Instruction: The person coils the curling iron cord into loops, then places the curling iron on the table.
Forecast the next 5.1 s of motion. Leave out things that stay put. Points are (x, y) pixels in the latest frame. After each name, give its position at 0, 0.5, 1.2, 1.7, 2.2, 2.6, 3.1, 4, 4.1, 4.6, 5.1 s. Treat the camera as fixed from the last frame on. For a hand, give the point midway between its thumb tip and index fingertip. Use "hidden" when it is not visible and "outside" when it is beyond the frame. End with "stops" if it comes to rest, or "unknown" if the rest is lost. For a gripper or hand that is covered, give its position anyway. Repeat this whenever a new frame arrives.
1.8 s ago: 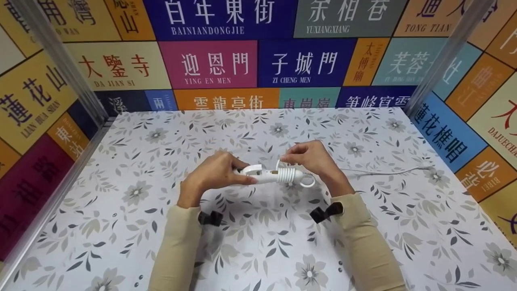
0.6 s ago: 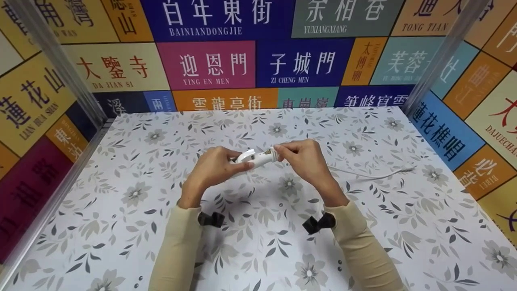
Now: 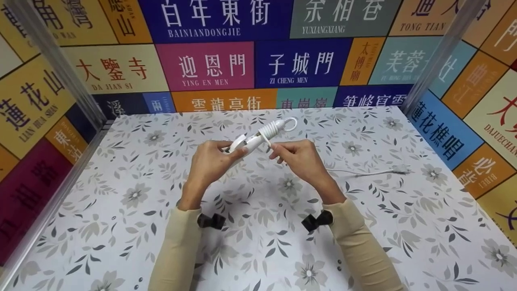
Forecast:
white curling iron with cord: (250, 145) (248, 143) (257, 161) (260, 173) (263, 179) (260, 168) (257, 159) (249, 146) (249, 146) (253, 153) (259, 168)
left hand: (247, 144) (244, 141) (253, 158) (254, 171) (257, 177) (257, 170) (254, 159) (249, 146) (248, 146) (250, 152) (256, 167)
right hand: (276, 146) (275, 150) (290, 152) (286, 153) (282, 156) (280, 148) (278, 149) (275, 149) (275, 151) (282, 155) (286, 152)

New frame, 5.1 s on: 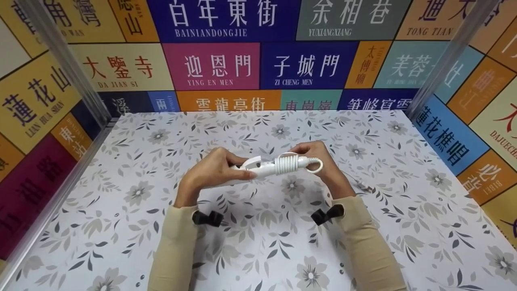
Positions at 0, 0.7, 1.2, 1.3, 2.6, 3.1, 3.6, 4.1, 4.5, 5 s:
white curling iron with cord: (263, 169) (266, 180) (265, 174) (265, 173) (257, 150) (253, 145) (257, 156) (264, 180) (266, 182) (265, 174)
left hand: (260, 168) (262, 177) (263, 175) (263, 174) (256, 149) (250, 145) (257, 154) (260, 177) stops
right hand: (291, 153) (287, 157) (285, 154) (285, 154) (281, 152) (278, 157) (287, 163) (286, 165) (285, 164) (282, 159)

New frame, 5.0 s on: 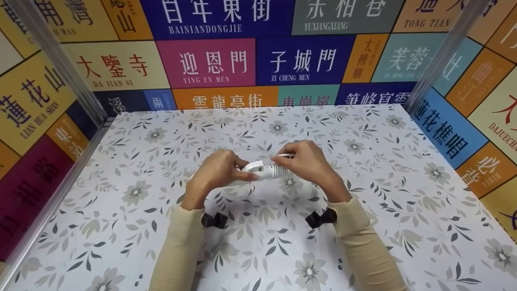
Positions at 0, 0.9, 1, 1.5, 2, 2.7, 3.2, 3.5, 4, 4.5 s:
white curling iron with cord: (262, 171) (254, 151) (254, 150) (250, 147) (247, 142) (250, 147) (257, 169) (262, 184) (262, 173) (254, 153)
left hand: (259, 173) (251, 150) (251, 148) (246, 143) (244, 138) (247, 141) (255, 163) (261, 176) (263, 167) (255, 147)
right hand: (278, 155) (275, 147) (275, 147) (273, 153) (274, 159) (283, 162) (291, 158) (286, 161) (282, 153) (277, 149)

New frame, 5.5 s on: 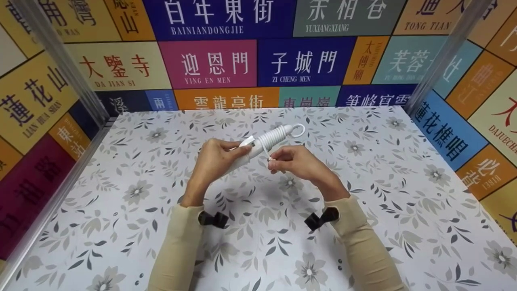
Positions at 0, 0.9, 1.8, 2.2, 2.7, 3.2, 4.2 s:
white curling iron with cord: (253, 150) (256, 152) (254, 154) (255, 157) (256, 164) (257, 167) (257, 169)
left hand: (253, 142) (257, 146) (255, 148) (256, 151) (256, 158) (260, 161) (262, 164)
right hand: (274, 160) (270, 158) (271, 161) (271, 161) (277, 176) (271, 173) (271, 164)

